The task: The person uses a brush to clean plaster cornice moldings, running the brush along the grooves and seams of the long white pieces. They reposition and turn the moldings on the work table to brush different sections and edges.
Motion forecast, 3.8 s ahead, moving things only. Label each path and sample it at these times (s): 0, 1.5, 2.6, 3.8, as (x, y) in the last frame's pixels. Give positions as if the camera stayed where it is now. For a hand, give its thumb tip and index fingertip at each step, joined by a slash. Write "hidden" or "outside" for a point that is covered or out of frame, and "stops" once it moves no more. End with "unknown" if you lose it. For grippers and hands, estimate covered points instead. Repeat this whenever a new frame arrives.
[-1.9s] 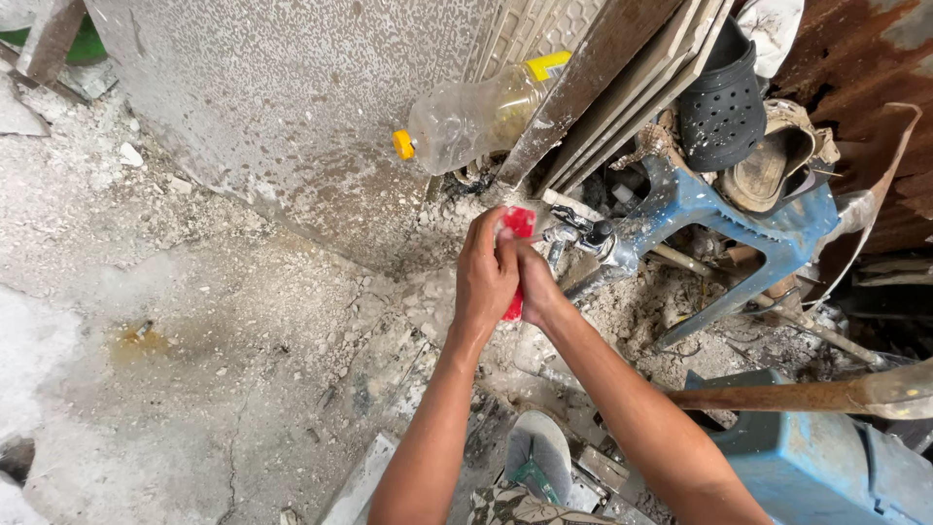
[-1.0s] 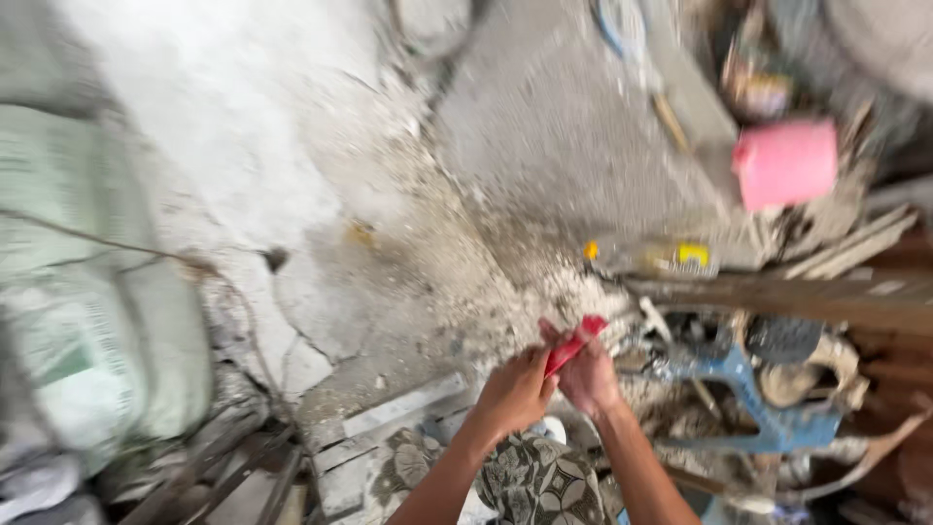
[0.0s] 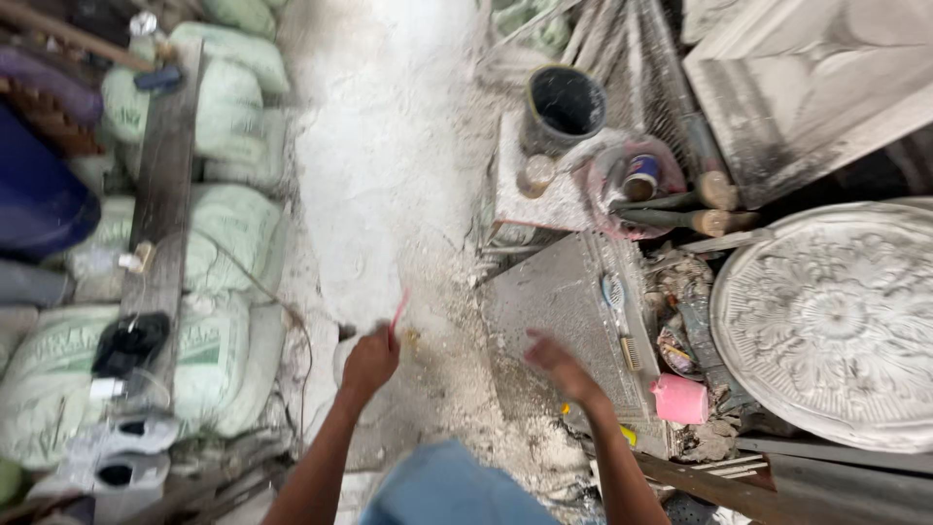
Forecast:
red plastic scraper: (397, 318) outside outside outside
left hand: (392, 332)/(390, 330) outside outside outside
right hand: (554, 371)/(544, 347) outside outside outside

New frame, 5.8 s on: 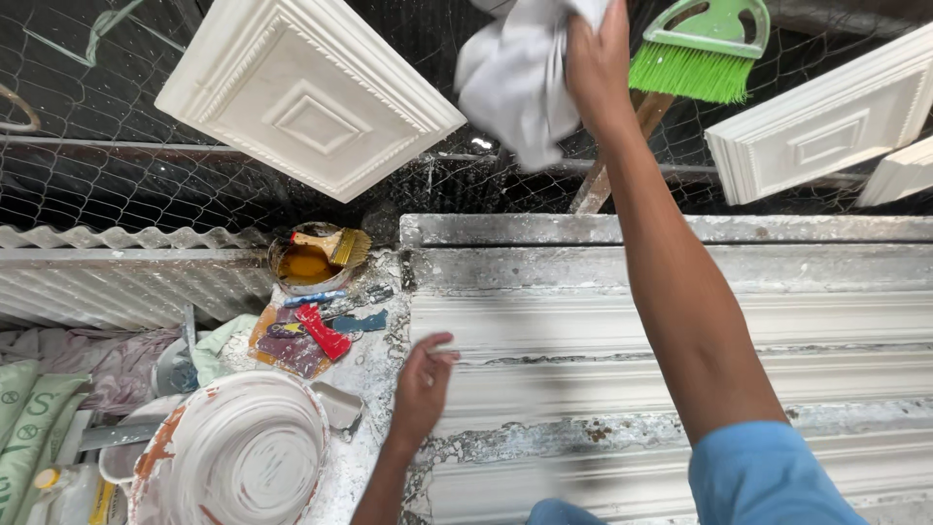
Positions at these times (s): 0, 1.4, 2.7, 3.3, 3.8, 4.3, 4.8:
light grey cloth: (522, 76) outside outside outside outside outside outside
left hand: (448, 360)/(451, 339) outside outside outside outside outside outside

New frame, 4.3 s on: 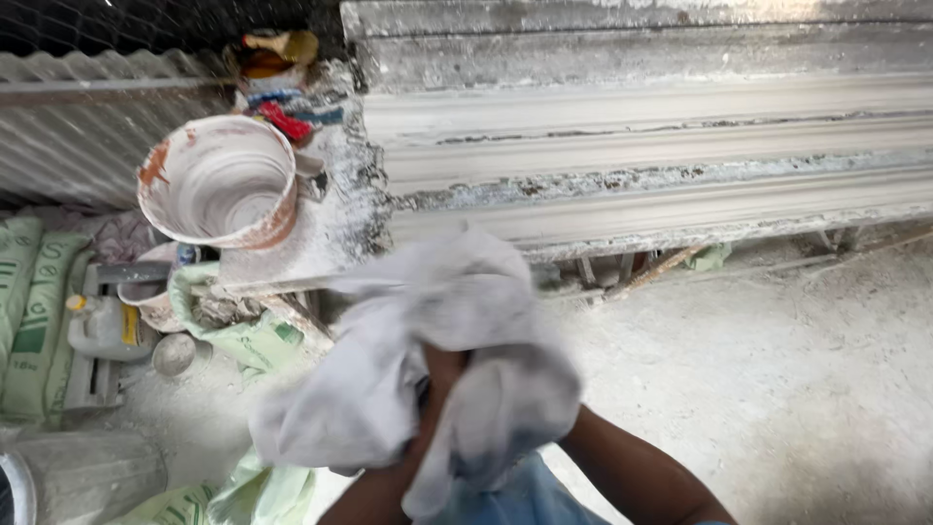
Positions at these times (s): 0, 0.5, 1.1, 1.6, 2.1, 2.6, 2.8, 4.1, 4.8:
light grey cloth: (430, 365) (531, 253) outside outside outside stops
plaster-coated orange bucket: (222, 182) (222, 182) (222, 182) (222, 182) (222, 182) (222, 182) (222, 182) (222, 182) (251, 201)
left hand: (524, 333)/(522, 296) (478, 341)/(469, 283) outside outside (439, 157)/(440, 156) (349, 358)/(351, 357) (338, 380)/(341, 380) (265, 417)/(275, 421) (211, 229)/(218, 244)
right hand: (447, 407)/(406, 332) (466, 270)/(435, 202) (533, 61)/(536, 23) (509, 128)/(500, 123) (502, 235)/(498, 239) (476, 322)/(474, 324) (474, 324)/(472, 327) (469, 313)/(468, 322) (368, 247)/(371, 251)

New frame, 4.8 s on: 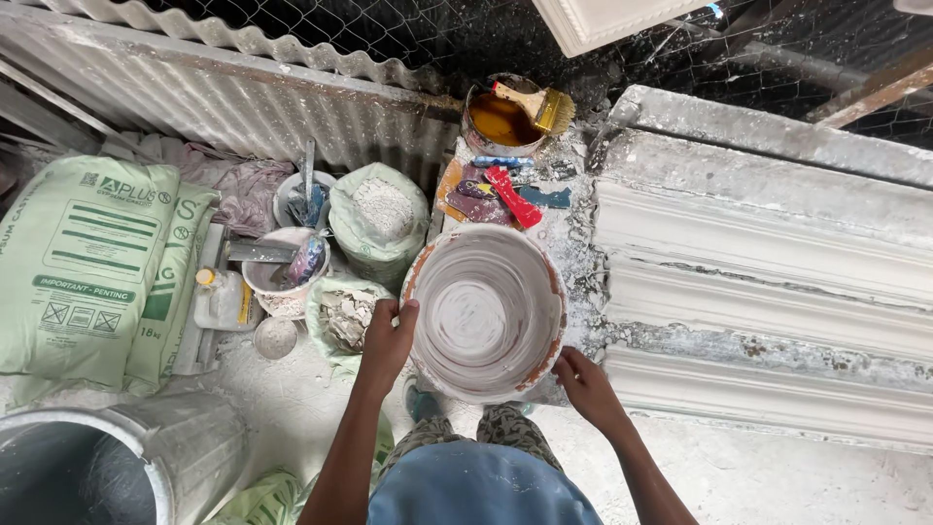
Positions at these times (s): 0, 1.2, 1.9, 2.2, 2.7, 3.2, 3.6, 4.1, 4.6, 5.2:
plaster-coated orange bucket: (483, 312) (378, 291) (371, 278) (328, 203) (380, 188) (387, 191) stops
small grey-white flat piece: hidden (539, 285) (371, 291) (388, 209) stops
purple-handled putty knife: (483, 188) (483, 188) (483, 188) (483, 188) (483, 188) (483, 188) (495, 194) (531, 340) (445, 326) (633, 350)
left hand: (411, 306)/(406, 315) (325, 329)/(323, 345) (313, 321)/(319, 335) (297, 231)/(301, 240) (367, 197)/(368, 206) (477, 192)/(475, 170) (479, 198)/(479, 195) (550, 369)/(538, 365) (444, 320)/(423, 306) (568, 393)/(555, 370)
right hand: (561, 362)/(554, 357) (543, 298)/(548, 296) (374, 304)/(377, 301) (465, 279)/(460, 256) (519, 380)/(517, 367) (530, 379)/(526, 366) (576, 339)/(564, 330) (548, 354)/(534, 363) (428, 329)/(443, 331) (644, 377)/(640, 380)

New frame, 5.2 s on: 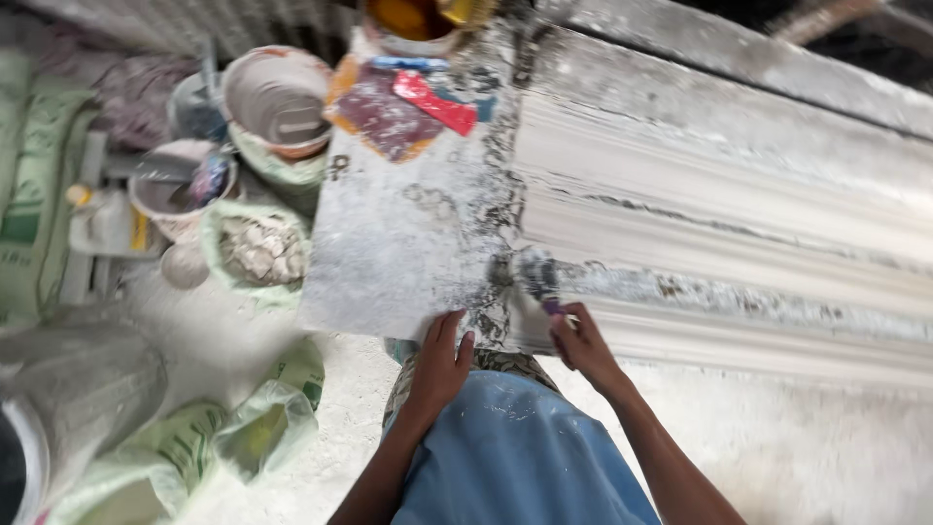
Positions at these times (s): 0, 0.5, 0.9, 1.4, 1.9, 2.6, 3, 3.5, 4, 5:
purple-handled putty knife: (545, 289) (619, 315) (659, 286) (693, 248) (678, 243) (668, 232) (654, 224) (659, 236) (620, 243) (591, 235)
long white plaster cornice molding: (722, 262) (722, 262) (722, 262) (740, 273) (742, 267) (739, 261) (738, 262) (735, 284) (726, 281) (726, 281)
left hand: (472, 332)/(463, 308) (515, 249)/(506, 238) (512, 211)/(495, 197) (497, 200)/(484, 214) (495, 190)/(485, 211) (498, 192)/(491, 222) (498, 201)/(486, 221) (491, 235)/(481, 250) (584, 256)/(576, 237) (563, 250)/(560, 240)
right hand: (553, 317)/(552, 319) (605, 346)/(613, 344) (656, 316)/(656, 311) (698, 275)/(702, 266) (688, 263)/(690, 250) (679, 253)/(681, 241) (665, 242)/(668, 230) (669, 256)/(674, 243) (633, 253)/(620, 237) (599, 244)/(586, 231)

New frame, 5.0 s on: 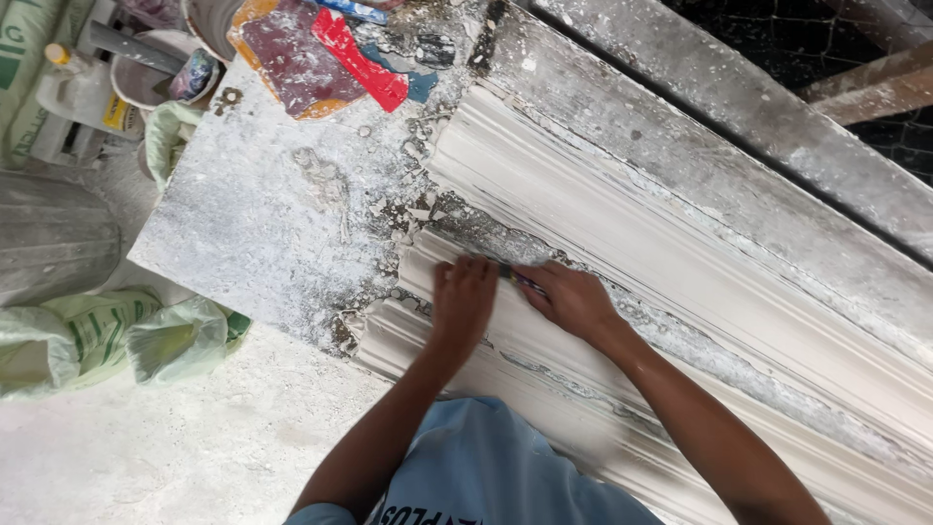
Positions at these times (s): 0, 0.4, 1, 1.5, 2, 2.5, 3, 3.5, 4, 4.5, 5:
purple-handled putty knife: (515, 274) (533, 282) (410, 291) (335, 289) (407, 273) (408, 278) (412, 272) (418, 267) (418, 260) (400, 264) (412, 273)
long white plaster cornice molding: (649, 379) (649, 379) (649, 379) (649, 379) (629, 400) (619, 400) (625, 384) (615, 380) stops
left hand: (487, 280)/(488, 268) (506, 285)/(509, 277) (420, 296)/(428, 290) (339, 310)/(338, 300) (393, 304)/(387, 283) (396, 307)/(393, 284) (396, 303)/(395, 289) (406, 297)/(407, 288) (411, 290)/(410, 274) (399, 288)/(394, 275) (399, 297)/(398, 275)
right hand: (522, 288)/(516, 268) (539, 295)/(534, 276) (436, 350)/(434, 306) (448, 293)/(479, 246) (419, 245)/(424, 230) (395, 225)/(403, 244) (409, 229)/(402, 242) (407, 226)/(401, 236) (398, 227)/(392, 230) (403, 219)/(390, 228) (425, 217)/(409, 237)

